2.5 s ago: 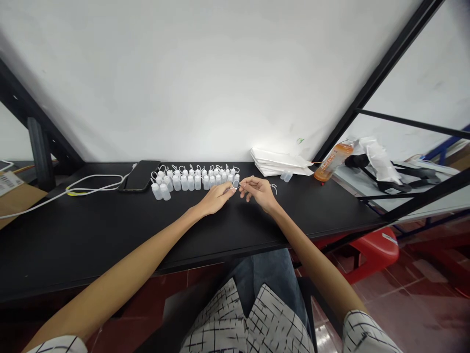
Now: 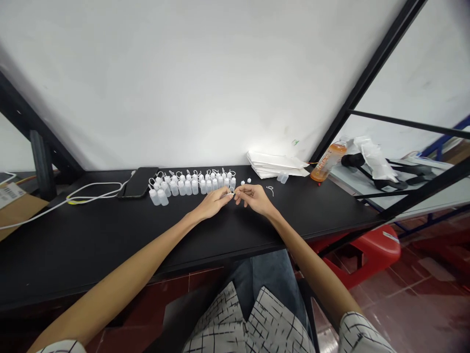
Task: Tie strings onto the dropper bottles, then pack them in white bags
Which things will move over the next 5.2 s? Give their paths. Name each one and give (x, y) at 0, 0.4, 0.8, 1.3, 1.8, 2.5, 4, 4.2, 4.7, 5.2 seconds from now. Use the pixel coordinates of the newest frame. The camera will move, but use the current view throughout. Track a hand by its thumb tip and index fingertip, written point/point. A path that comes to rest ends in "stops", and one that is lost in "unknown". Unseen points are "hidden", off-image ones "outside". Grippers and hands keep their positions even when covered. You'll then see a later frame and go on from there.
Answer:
small translucent dropper bottle: (228, 195) (230, 192) (216, 190) (172, 197) stops
small translucent dropper bottle: (284, 179) (284, 179) (284, 179) (284, 179) (284, 179) (286, 171) (224, 195) (224, 197) (228, 198) (229, 199)
white looped string: hidden hidden hidden (252, 193) (252, 193) (252, 193) (252, 193) (249, 193) (237, 189) (236, 191)
left hand: (234, 193)/(228, 201) (230, 186)/(235, 192) (209, 163)/(207, 181) (142, 139)/(154, 163) (147, 140)/(158, 164) (220, 183)/(205, 198) (228, 198)/(229, 196) (227, 199)/(229, 198) (231, 203)/(233, 198) (231, 203)/(234, 199)
right hand: (235, 192)/(234, 195) (235, 190)/(234, 189) (227, 175)/(228, 177) (178, 186)/(174, 189) (176, 186)/(173, 188) (282, 167)/(284, 165) (250, 181)/(251, 183) (249, 191)/(252, 193) (236, 196)/(237, 195) (234, 196)/(236, 195)

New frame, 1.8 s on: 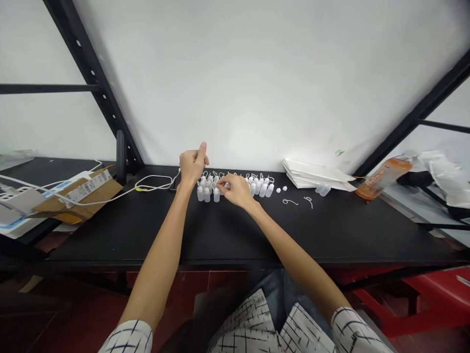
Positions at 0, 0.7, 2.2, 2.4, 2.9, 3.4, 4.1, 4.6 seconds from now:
small translucent dropper bottle: (325, 191) (329, 183) (260, 200) (260, 201) (264, 204) stops
white looped string: (290, 202) (290, 202) (290, 202) (286, 201) (278, 196) (278, 198) (274, 204) (272, 207)
left hand: (204, 142)/(208, 164) (264, 188)/(247, 201) (266, 204)/(266, 201) (266, 204)/(266, 203) (269, 209)/(269, 203) (269, 209)/(270, 205) (271, 202)/(270, 197) (267, 202)/(265, 204)
right hand: (219, 185)/(217, 187) (326, 178)/(327, 176) (289, 189)/(289, 191) (286, 199)/(288, 201) (277, 202)/(275, 202) (275, 203)/(275, 201) (276, 205)/(270, 203) (272, 210)/(267, 209)

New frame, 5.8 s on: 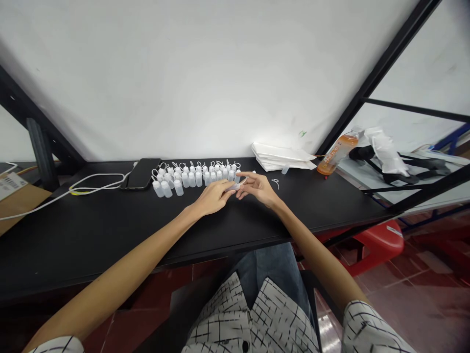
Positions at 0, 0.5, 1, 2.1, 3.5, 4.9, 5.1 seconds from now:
white looped string: (238, 186) (239, 187) (238, 185) (237, 190) (236, 186) (227, 202) (225, 202)
white dropper cap: (247, 175) (247, 175) (247, 175) (247, 175) (247, 175) (232, 187) (231, 187)
left hand: (234, 190)/(234, 193) (232, 190)/(239, 188) (235, 186)/(235, 191) (234, 193)/(232, 193) (234, 185)/(234, 179) (232, 193)/(231, 191) (231, 192)/(232, 187)
right hand: (239, 188)/(235, 176) (240, 188)/(238, 182) (241, 188)/(238, 176) (237, 192)/(237, 189) (238, 194)/(234, 194) (233, 185)/(233, 186) (233, 186)/(232, 187)

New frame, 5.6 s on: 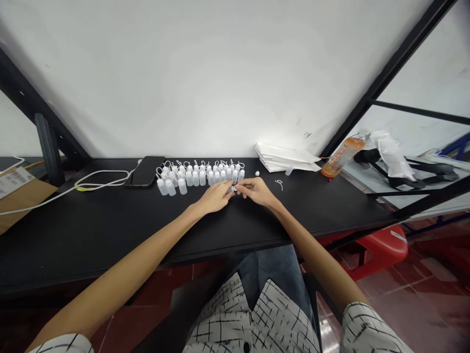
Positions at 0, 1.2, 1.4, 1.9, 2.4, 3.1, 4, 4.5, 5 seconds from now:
left hand: (232, 192)/(237, 183) (233, 192)/(237, 186) (233, 193)/(237, 186) (235, 195)/(238, 190) (234, 194)/(235, 195) (234, 191)/(234, 193) (237, 185)/(234, 183) (236, 186)/(235, 190) (235, 187)/(234, 192)
right hand: (234, 187)/(236, 192) (235, 190)/(236, 191) (235, 186)/(241, 197) (236, 189)/(241, 197) (235, 188)/(239, 197) (236, 182)/(240, 194) (239, 183)/(239, 183) stops

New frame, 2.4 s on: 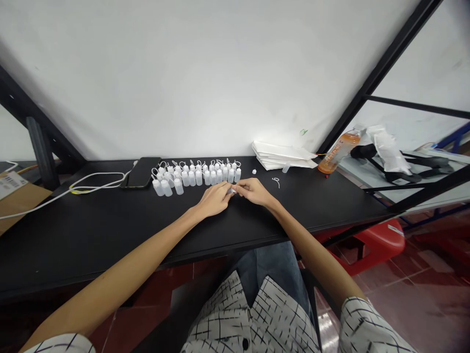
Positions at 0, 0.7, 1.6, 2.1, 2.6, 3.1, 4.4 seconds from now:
small translucent dropper bottle: (230, 191) (228, 187) stops
white dropper cap: (233, 190) (231, 186) (226, 179) (230, 184) (230, 185) (231, 186) (232, 182)
left hand: (231, 193)/(232, 194) (230, 190)/(230, 192) (233, 183)/(230, 182) (232, 185)/(232, 189) (232, 185)/(230, 191) (232, 187)/(230, 192) (233, 181)/(226, 194)
right hand: (231, 187)/(236, 196) (232, 181)/(236, 193) (235, 182)/(235, 181) (236, 181)/(236, 180) (235, 183)/(235, 182) (235, 184)/(235, 183) (235, 178)/(237, 179)

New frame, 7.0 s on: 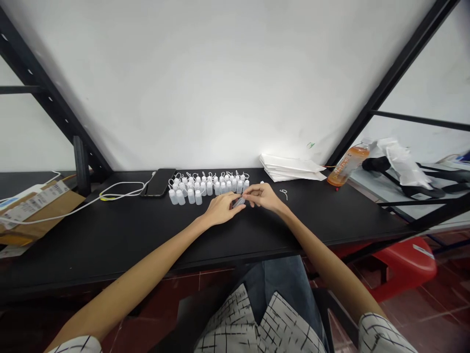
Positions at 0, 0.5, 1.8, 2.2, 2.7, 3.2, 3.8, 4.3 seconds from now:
white looped string: (283, 193) (284, 192) hidden (244, 195) stops
right hand: (243, 195)/(243, 196) (284, 188)/(285, 190) unknown

